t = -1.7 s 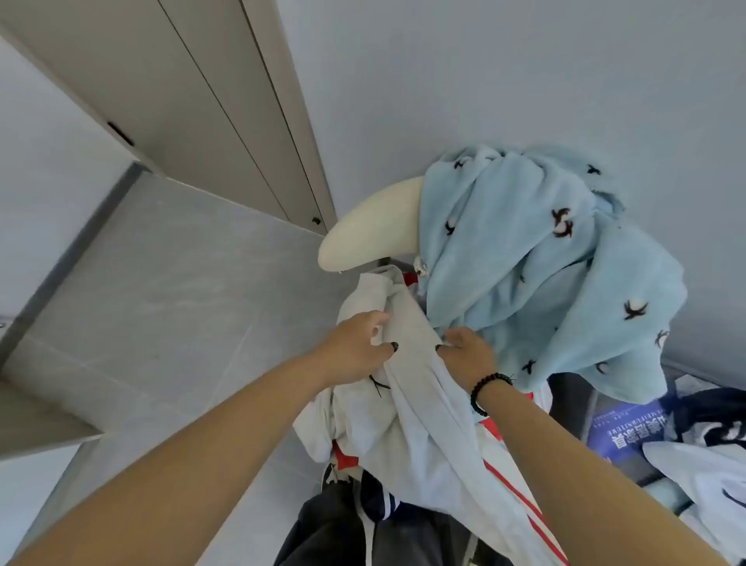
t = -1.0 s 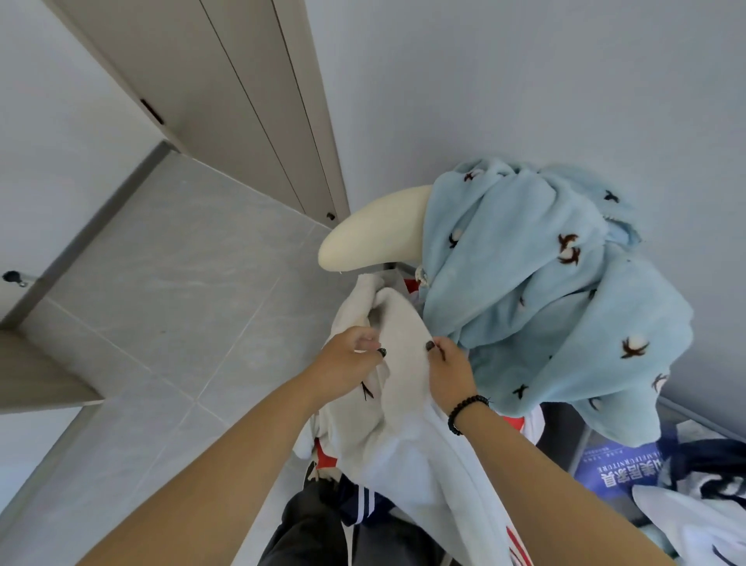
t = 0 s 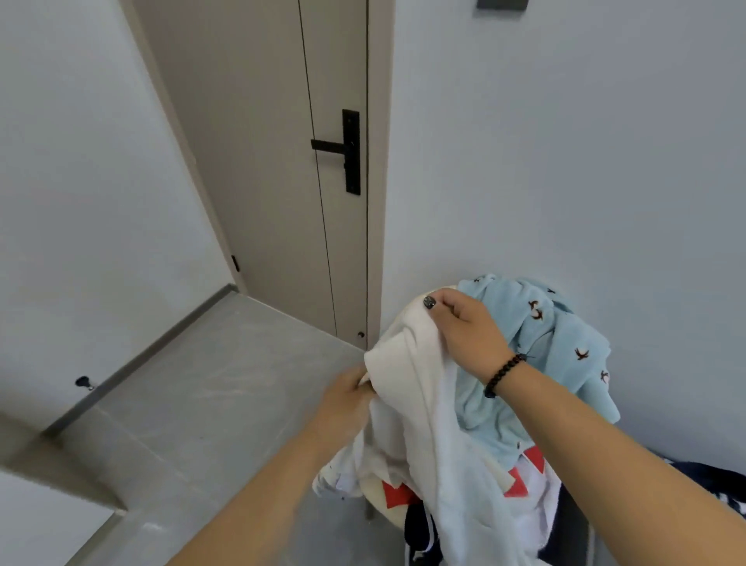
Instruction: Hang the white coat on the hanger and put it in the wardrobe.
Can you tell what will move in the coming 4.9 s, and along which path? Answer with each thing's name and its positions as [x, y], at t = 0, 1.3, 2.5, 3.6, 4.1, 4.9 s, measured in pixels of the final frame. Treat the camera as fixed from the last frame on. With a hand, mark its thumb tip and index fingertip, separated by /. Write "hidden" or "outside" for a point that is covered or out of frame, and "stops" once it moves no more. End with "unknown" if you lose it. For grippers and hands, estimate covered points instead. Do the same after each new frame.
white hooded coat with red stripes: [425, 438] [394, 376] [296, 332] [311, 357] [366, 404] [272, 407]
left hand: [379, 384]/[394, 389] [419, 355]/[315, 271] [141, 120]/[167, 139] [154, 131]/[86, 93] [351, 294]/[350, 278] [57, 243]/[64, 261]
right hand: [430, 301]/[426, 319] [327, 182]/[325, 186] [404, 292]/[400, 311] [418, 235]/[439, 247] [293, 204]/[322, 240] [306, 305]/[318, 317]

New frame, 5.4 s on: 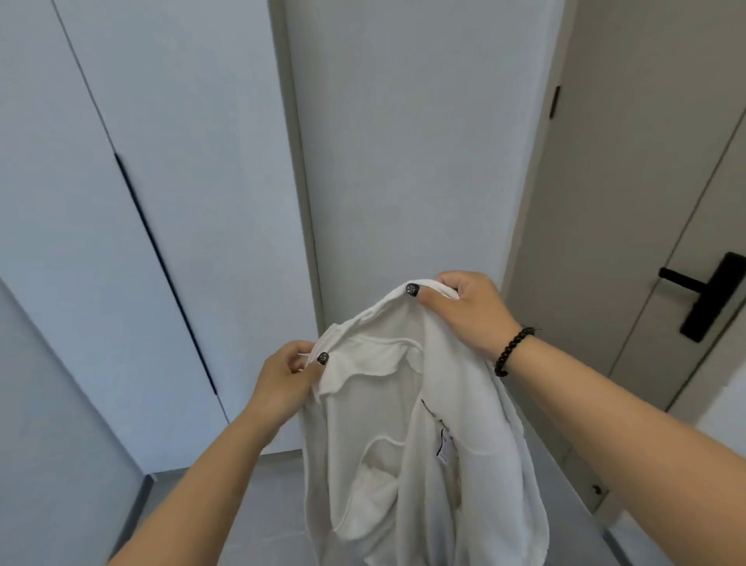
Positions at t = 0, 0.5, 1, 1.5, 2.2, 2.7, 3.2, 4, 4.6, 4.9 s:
white hooded coat with red stripes: [420, 438] [279, 420] [156, 431] [120, 352] [96, 301] [46, 288] [44, 290] [102, 317] [157, 343] [138, 342]
white wardrobe door with long black handle: [227, 233] [227, 233] [227, 233] [227, 233] [227, 233] [234, 203] [225, 203] [220, 175] [277, 193] [287, 194]
left hand: [324, 358]/[326, 354] [219, 334]/[232, 371] [110, 357]/[140, 329] [94, 288]/[89, 306] [80, 248]/[67, 269] [67, 233]/[52, 250] [65, 221]/[68, 233] [122, 248]/[129, 266] [175, 264]/[176, 277] [164, 266]/[163, 276]
right hand: [413, 285]/[449, 309] [257, 283]/[294, 291] [179, 293]/[218, 301] [136, 281]/[137, 282] [122, 283]/[120, 281] [131, 225]/[137, 216] [138, 239]/[139, 230] [152, 272]/[154, 267] [238, 279]/[250, 269] [248, 287]/[279, 264]

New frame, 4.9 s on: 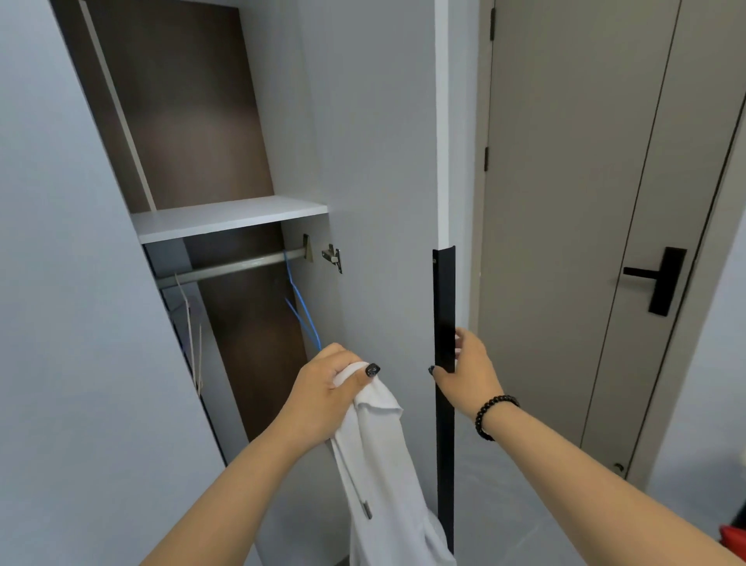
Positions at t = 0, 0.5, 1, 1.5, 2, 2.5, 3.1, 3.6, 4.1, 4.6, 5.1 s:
white hooded coat with red stripes: [385, 473] [323, 466] [253, 438] [228, 447] [213, 449] [228, 539] outside outside outside outside [301, 553]
white wardrobe door with long black handle: [385, 263] [424, 303] stops
plain white wardrobe door: [82, 327] [82, 327] [82, 327] [32, 301] [10, 311] outside outside outside outside stops
left hand: [370, 367]/[370, 380] [310, 357]/[315, 366] [232, 351]/[234, 356] [217, 377]/[229, 328] [170, 370]/[173, 356] [114, 446]/[129, 414] outside outside outside outside [183, 443]/[225, 430]
right hand: [431, 365]/[448, 332] [328, 413]/[332, 425] [274, 380]/[280, 401] [245, 391]/[254, 411] [230, 393]/[232, 411] [227, 461]/[233, 490] outside outside outside outside [340, 466]/[332, 460]

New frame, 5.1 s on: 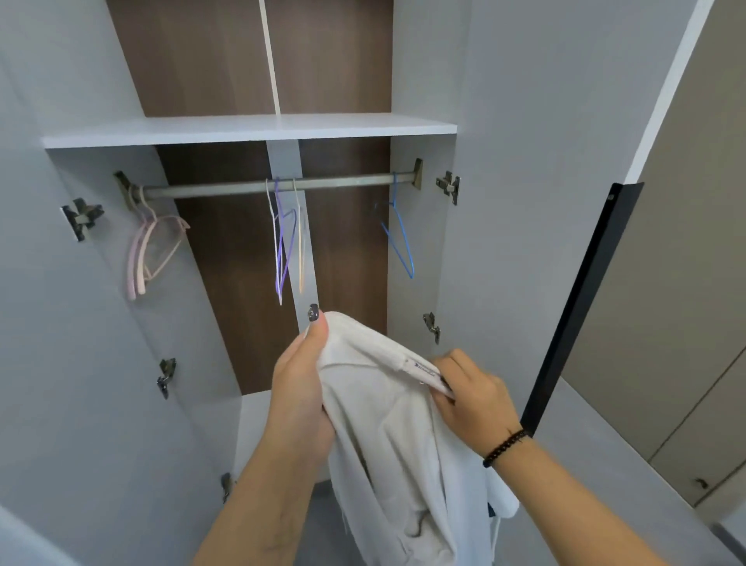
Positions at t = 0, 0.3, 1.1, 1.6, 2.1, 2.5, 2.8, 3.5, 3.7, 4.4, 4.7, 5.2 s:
white hooded coat with red stripes: [402, 443] [384, 402] [322, 297] [313, 268] [318, 265] [308, 279] [296, 333] [216, 446] [208, 453] [298, 393] [342, 386] [359, 380]
blue wire hanger: [396, 233] [396, 233] [396, 233] [395, 235] [396, 238] [390, 240] [367, 276] [338, 374] [350, 374] [345, 379] [376, 347] [401, 338]
left hand: [327, 320]/[351, 322] [351, 319]/[334, 299] [332, 243]/[336, 246] [310, 219]/[317, 237] [304, 224]/[307, 239] [299, 236]/[301, 242] [290, 277]/[288, 293] [199, 341]/[195, 348] [191, 343]/[189, 354] [310, 307]/[309, 310] [344, 308]/[334, 315] [366, 298]/[354, 295]
right hand: [437, 385]/[433, 377] [422, 343]/[421, 343] [343, 276]/[350, 276] [387, 208]/[396, 204] [390, 206]/[388, 209] [381, 209]/[375, 217] [361, 251]/[355, 250] [317, 343]/[308, 356] [328, 344]/[320, 356] [331, 347]/[328, 362] [361, 316]/[357, 325] [390, 300]/[386, 303]

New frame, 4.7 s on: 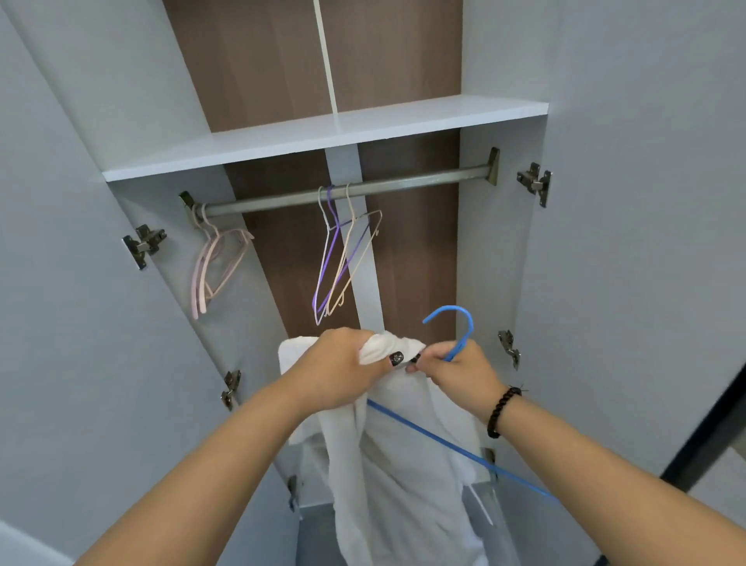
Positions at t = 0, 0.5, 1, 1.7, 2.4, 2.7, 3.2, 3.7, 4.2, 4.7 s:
white hooded coat with red stripes: [390, 461] [412, 455] [376, 439] [292, 462] [327, 479] [361, 483] [351, 461] [363, 477] [363, 481] [318, 449]
blue wire hanger: [437, 397] [480, 395] [438, 342] [319, 314] [291, 376] [302, 400] [315, 392] [320, 404] [350, 413] [284, 365]
left hand: [395, 357]/[383, 364] [422, 347]/[409, 339] [379, 308]/[371, 309] [246, 314]/[237, 317] [230, 361]/[222, 375] [240, 389]/[233, 399] [255, 382]/[252, 392] [264, 398]/[259, 412] [297, 402]/[287, 417] [255, 349]/[243, 370]
right hand: [417, 364]/[412, 375] [454, 351]/[449, 355] [523, 378]/[529, 349] [334, 423]/[341, 426] [400, 415]/[425, 405] [471, 386]/[462, 384] [482, 335]/[491, 346] [459, 328]/[475, 329] [418, 335]/[444, 349] [359, 339]/[369, 307]

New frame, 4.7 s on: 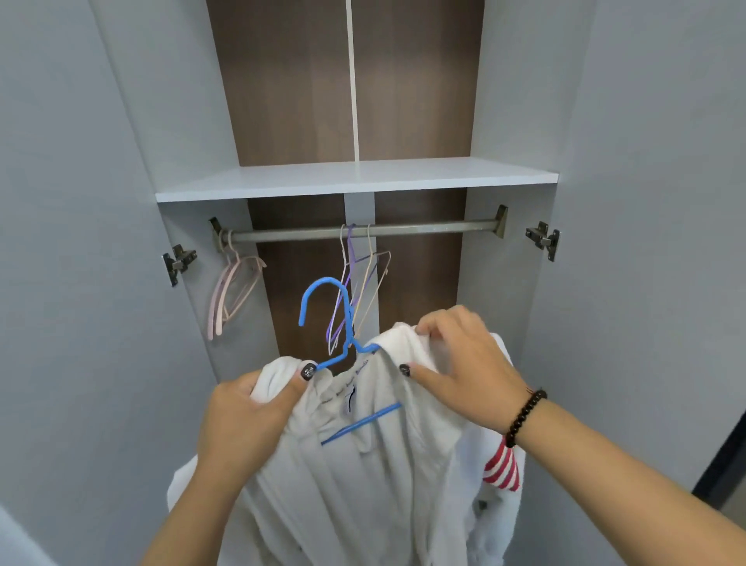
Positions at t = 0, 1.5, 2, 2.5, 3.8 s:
white hooded coat with red stripes: [367, 467] [472, 327] [472, 307] [453, 321] [430, 326]
blue wire hanger: [353, 379] [494, 266] [465, 248] [454, 256] [450, 269]
left hand: [314, 366]/[296, 386] [452, 330]/[451, 330] [451, 302]/[448, 284] [455, 308]/[447, 311] [416, 311]/[411, 287]
right hand: [406, 364]/[415, 335] [513, 265]/[525, 285] [479, 242]/[492, 249] [467, 254]/[478, 256] [429, 326]/[431, 333]

